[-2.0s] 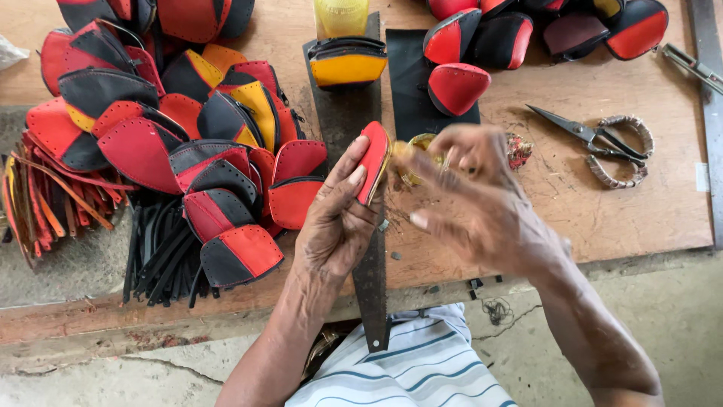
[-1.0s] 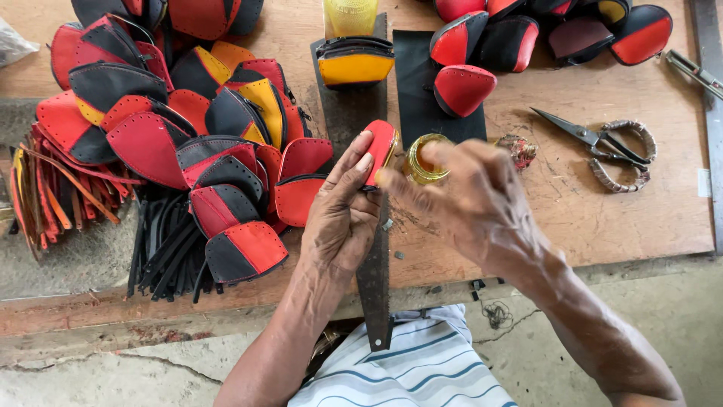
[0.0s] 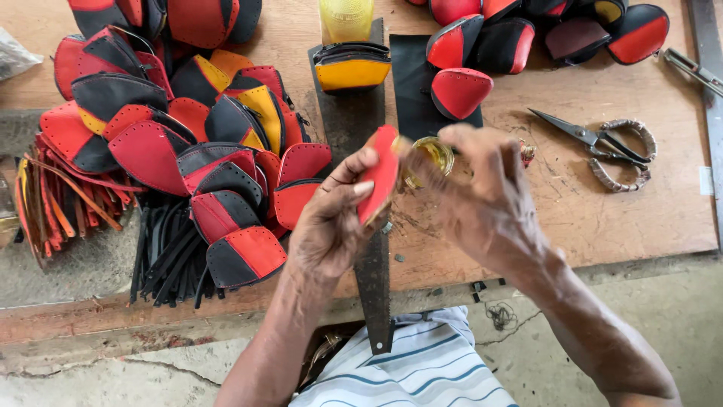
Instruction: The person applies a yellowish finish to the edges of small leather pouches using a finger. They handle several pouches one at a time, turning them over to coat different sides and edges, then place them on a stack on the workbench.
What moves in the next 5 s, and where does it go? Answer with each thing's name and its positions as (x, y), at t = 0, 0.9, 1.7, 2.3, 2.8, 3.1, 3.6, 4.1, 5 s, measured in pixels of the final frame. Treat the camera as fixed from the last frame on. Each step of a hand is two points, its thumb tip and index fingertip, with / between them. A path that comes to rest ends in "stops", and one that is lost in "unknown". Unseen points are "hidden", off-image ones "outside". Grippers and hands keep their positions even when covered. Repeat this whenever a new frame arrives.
red, brown and cream leather pouch: (378, 175) (343, 232) (351, 228) (351, 209) (352, 183) (350, 172) (363, 157) (356, 138) (349, 121)
left hand: (363, 187)/(368, 158) (314, 226)/(352, 231) (333, 219)/(362, 217) (334, 210)/(359, 189) (335, 196)/(349, 158) (331, 190)/(345, 147) (331, 176)/(350, 138) (330, 171)/(336, 119) (339, 158)/(332, 105)
right hand: (435, 177)/(399, 157) (425, 227)/(398, 196) (428, 209)/(395, 189) (458, 194)/(402, 181) (455, 193)/(403, 177) (446, 200)/(393, 201) (435, 197)/(404, 153) (437, 200)/(400, 163) (453, 180)/(394, 157)

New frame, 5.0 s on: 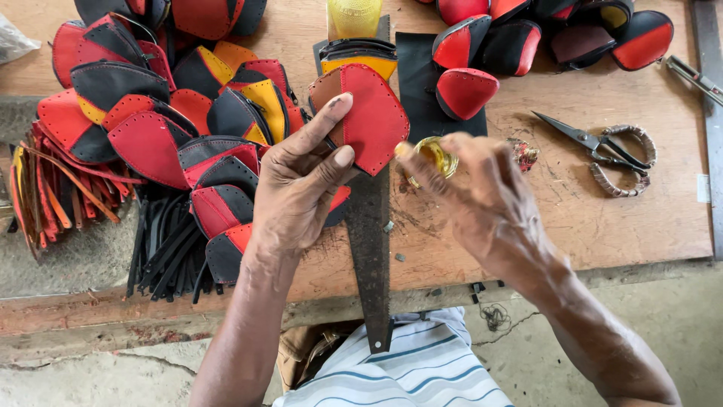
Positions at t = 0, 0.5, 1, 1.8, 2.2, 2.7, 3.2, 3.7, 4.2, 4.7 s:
red, brown and cream leather pouch: (359, 119) (367, 115) (365, 112) (363, 113) (368, 118) (328, 124) (376, 177) (387, 198) (377, 214) (378, 216)
left hand: (349, 155)/(342, 101) (357, 151)/(350, 99) (358, 149)/(347, 96) (358, 148)/(346, 96) (358, 153)/(352, 100) (323, 160)/(316, 115) (360, 174)/(372, 165) (397, 201)/(396, 178) (387, 216)/(396, 186) (386, 219)/(398, 186)
right hand: (460, 181)/(405, 156) (454, 174)/(418, 144) (439, 177)/(418, 146) (440, 189)/(408, 167) (471, 169)/(429, 138) (464, 205)/(446, 161) (463, 192)/(443, 165) (524, 178)/(559, 132) (449, 251)/(440, 188) (448, 253)/(446, 200)

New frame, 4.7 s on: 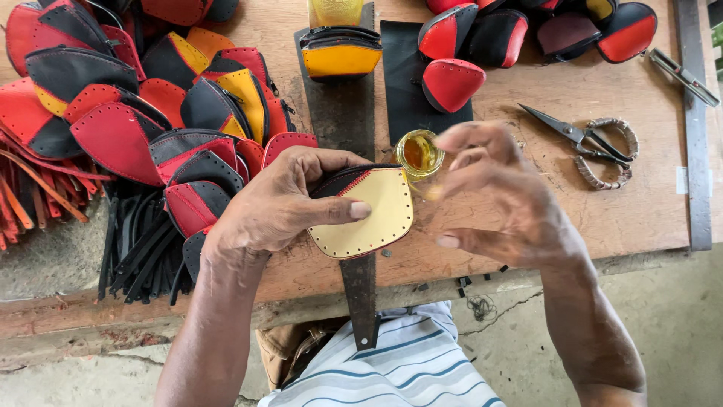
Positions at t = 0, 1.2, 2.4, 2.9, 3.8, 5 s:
red, brown and cream leather pouch: (359, 210) (360, 203) (346, 162) (348, 158) (328, 130) (339, 132)
left hand: (368, 213)/(380, 179) (368, 203)/(378, 170) (345, 162)/(336, 126) (341, 157)/(332, 122) (322, 137)/(317, 99) (334, 136)/(327, 100)
right hand: (431, 247)/(428, 193) (457, 276)/(433, 220) (411, 277)/(390, 238) (407, 246)/(395, 164) (400, 227)/(376, 175) (402, 218)/(393, 193)

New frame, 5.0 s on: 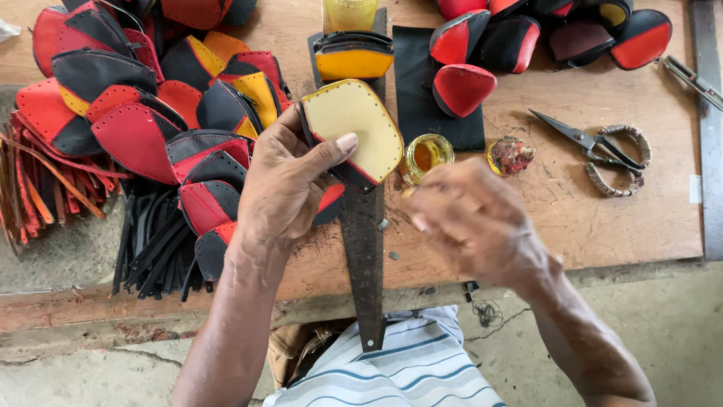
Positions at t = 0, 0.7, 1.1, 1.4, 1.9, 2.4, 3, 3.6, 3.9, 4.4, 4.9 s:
red, brown and cream leather pouch: (351, 133) (368, 102) (382, 78) (379, 75) (376, 72) (377, 71) (366, 73) stops
orange-red and black leather pouch: (328, 202) (328, 202) (328, 202) (328, 202) (328, 202) (328, 202) (334, 192) (358, 200) (372, 200) (372, 203) (374, 215)
left hand: (347, 138)/(340, 102) (370, 95)/(375, 76) (383, 68)/(384, 51) (381, 67)/(380, 51) (377, 62)/(376, 46) (375, 68)/(376, 38) (330, 194)/(351, 171) (368, 182)/(364, 161) (380, 201)/(376, 167) (382, 207)/(384, 184) (383, 227)/(389, 199)
right hand: (411, 220)/(403, 195) (463, 157)/(484, 93) (468, 137)/(490, 70) (468, 133)/(487, 68) (462, 139)/(477, 75) (460, 143)/(473, 80) (432, 193)/(429, 139) (447, 214)/(441, 159) (439, 207)/(438, 161) (467, 209)/(464, 173) (466, 215)/(468, 141)

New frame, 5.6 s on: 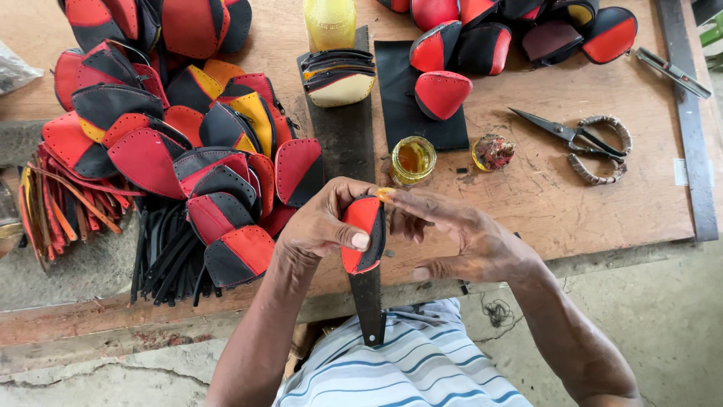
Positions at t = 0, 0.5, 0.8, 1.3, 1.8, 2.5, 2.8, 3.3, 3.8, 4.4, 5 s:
orange-red and black leather pouch: (363, 234) (358, 227) (358, 217) (350, 211) (345, 234) (349, 201) (348, 193) (355, 189) (368, 199) (365, 192) (368, 190)
left hand: (364, 252)/(388, 223) (358, 236)/(372, 211) (359, 220)/(369, 201) (355, 201)/(365, 190) (349, 237)/(369, 211) (351, 188)/(364, 179) (347, 179)/(362, 178) (348, 193)/(345, 154) (355, 205)/(361, 185) (357, 204)/(362, 174) (361, 200)/(366, 170)
right hand: (417, 282)/(390, 196) (408, 291)/(383, 230) (404, 273)/(390, 234) (413, 219)/(381, 213) (393, 219)/(370, 183) (396, 224)/(367, 192) (408, 212)/(370, 195) (431, 204)/(420, 163) (432, 194)/(414, 164) (500, 172)/(537, 106) (412, 254)/(396, 169)

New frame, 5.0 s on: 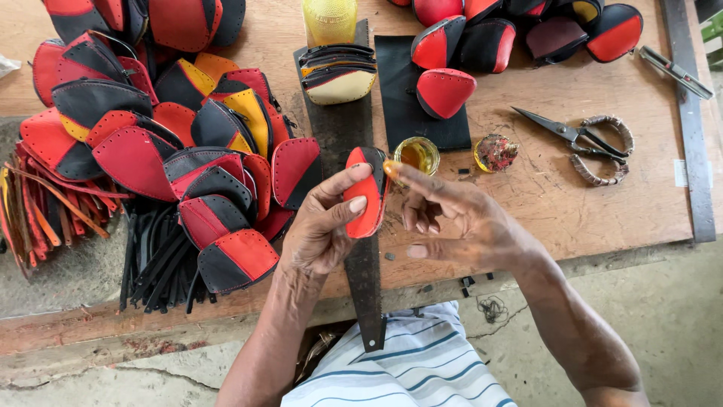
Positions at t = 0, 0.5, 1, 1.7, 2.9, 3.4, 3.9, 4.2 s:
orange-red and black leather pouch: (366, 192) (358, 183) (354, 171) (359, 154) (361, 155) (361, 161) (352, 190) (348, 220)
left hand: (358, 202)/(363, 170) (351, 193)/(355, 161) (343, 175)/(349, 147) (335, 180)/(344, 146) (336, 174)/(347, 141) (342, 181)/(348, 144) (330, 198)/(349, 171) (336, 224)/(344, 212)
right hand: (411, 259)/(396, 172) (398, 259)/(374, 205) (402, 211)/(364, 200) (412, 180)/(370, 171) (415, 194)/(370, 183) (402, 185)/(359, 177) (396, 199)/(381, 164) (426, 190)/(429, 134)

